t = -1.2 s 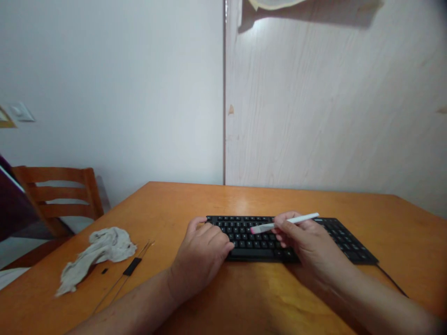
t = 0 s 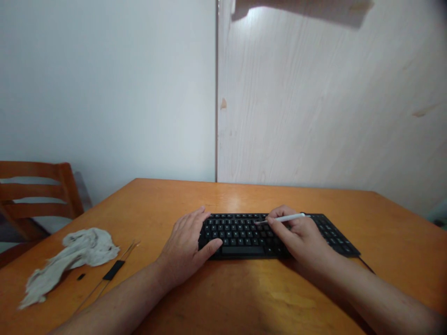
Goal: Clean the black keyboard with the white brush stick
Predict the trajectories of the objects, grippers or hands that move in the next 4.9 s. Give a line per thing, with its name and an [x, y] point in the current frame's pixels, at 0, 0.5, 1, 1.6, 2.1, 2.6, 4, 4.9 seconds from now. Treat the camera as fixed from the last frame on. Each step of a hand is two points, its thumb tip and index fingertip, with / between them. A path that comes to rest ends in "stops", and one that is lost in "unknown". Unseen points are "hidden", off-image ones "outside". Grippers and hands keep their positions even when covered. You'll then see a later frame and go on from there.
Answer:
white brush stick with pink bristles: [279, 220] [278, 220] [278, 222] [285, 215] [283, 216] [286, 215] [292, 212] [293, 210]
right hand: [270, 221]/[270, 227] [271, 221]/[271, 227] [272, 222]/[271, 228] [277, 215]/[277, 222] [277, 216]/[277, 221] [283, 215]/[282, 219] [288, 211]/[288, 217] [288, 210]/[287, 217]

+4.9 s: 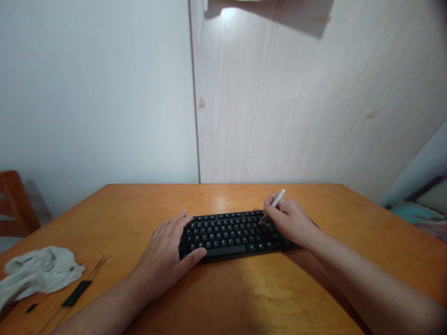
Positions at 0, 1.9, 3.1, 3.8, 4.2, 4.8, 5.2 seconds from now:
white brush stick with pink bristles: [272, 207] hidden [276, 210] [277, 208] [278, 208] [266, 212] [263, 216]
left hand: [198, 249]/[191, 220] [197, 249]/[190, 220] [198, 250]/[191, 220] [198, 248]/[191, 219] [198, 249]/[192, 219] [198, 244]/[209, 233] [234, 237]/[242, 227]

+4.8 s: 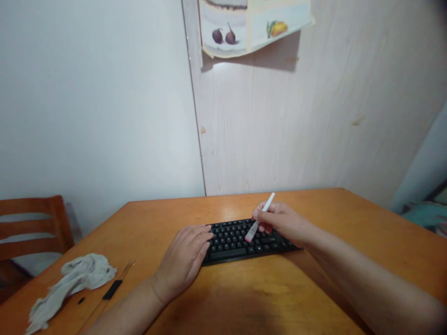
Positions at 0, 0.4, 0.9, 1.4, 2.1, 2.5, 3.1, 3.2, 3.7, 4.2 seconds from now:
white brush stick with pink bristles: [260, 217] [256, 220] [255, 215] [271, 205] [297, 189] [284, 198] [282, 205] stops
left hand: [205, 247]/[214, 238] [233, 238]/[240, 231] [248, 234]/[254, 234] [260, 228]/[261, 240] [258, 245]/[259, 249] [253, 246]/[256, 243] stops
right hand: [253, 215]/[256, 222] [247, 217]/[252, 226] [251, 217]/[252, 221] [265, 205]/[266, 212] [287, 192]/[290, 194] [278, 199]/[278, 201] [275, 206]/[277, 208] stops

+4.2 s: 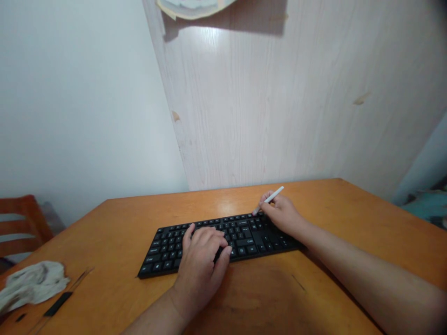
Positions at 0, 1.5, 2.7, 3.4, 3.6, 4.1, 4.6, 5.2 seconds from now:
white brush stick with pink bristles: [267, 201] [268, 200] [271, 199] [273, 198] [277, 194] [273, 197] [272, 198] [252, 215]
left hand: [225, 250]/[226, 250] [226, 250]/[228, 251] [226, 250]/[228, 250] [226, 250]/[228, 251] [226, 251]/[228, 252] [227, 250]/[228, 250] [227, 251]/[228, 251] [232, 254]/[232, 236]
right hand: [260, 205]/[260, 206] [260, 204]/[262, 205] [264, 203]/[265, 206] [269, 200]/[270, 203] [270, 198]/[271, 201] [268, 199]/[269, 203] [268, 200]/[268, 204] [242, 219]/[247, 223]

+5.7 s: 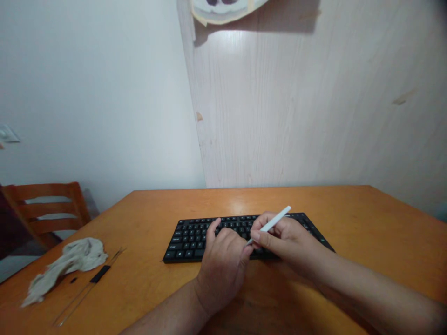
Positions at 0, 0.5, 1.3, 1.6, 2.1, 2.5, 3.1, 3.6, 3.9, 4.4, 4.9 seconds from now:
white brush stick with pink bristles: [266, 228] [281, 204] [287, 204] [283, 206] [284, 206] [292, 202] [289, 202] [291, 203] [294, 199] [292, 201] [281, 209]
right hand: [252, 233]/[255, 236] [271, 203]/[276, 215] [280, 210]/[281, 211] [277, 210]/[278, 211] [278, 210]/[279, 210] [283, 205]/[286, 209] [282, 206]/[284, 209] [286, 204]/[288, 208] [286, 202]/[289, 206] [287, 205]/[288, 208] [275, 215]/[275, 215]

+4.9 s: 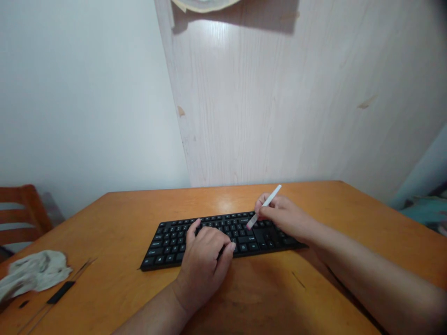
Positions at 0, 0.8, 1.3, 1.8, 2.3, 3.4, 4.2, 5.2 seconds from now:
white brush stick with pink bristles: [264, 207] [251, 223] [267, 203] [263, 213] [266, 208] stops
right hand: [259, 213]/[259, 213] [241, 225]/[245, 231] [259, 209]/[261, 209] [258, 218]/[260, 220] [259, 214]/[261, 218] [259, 215]/[261, 219] [263, 212]/[265, 217] [255, 215]/[259, 216]

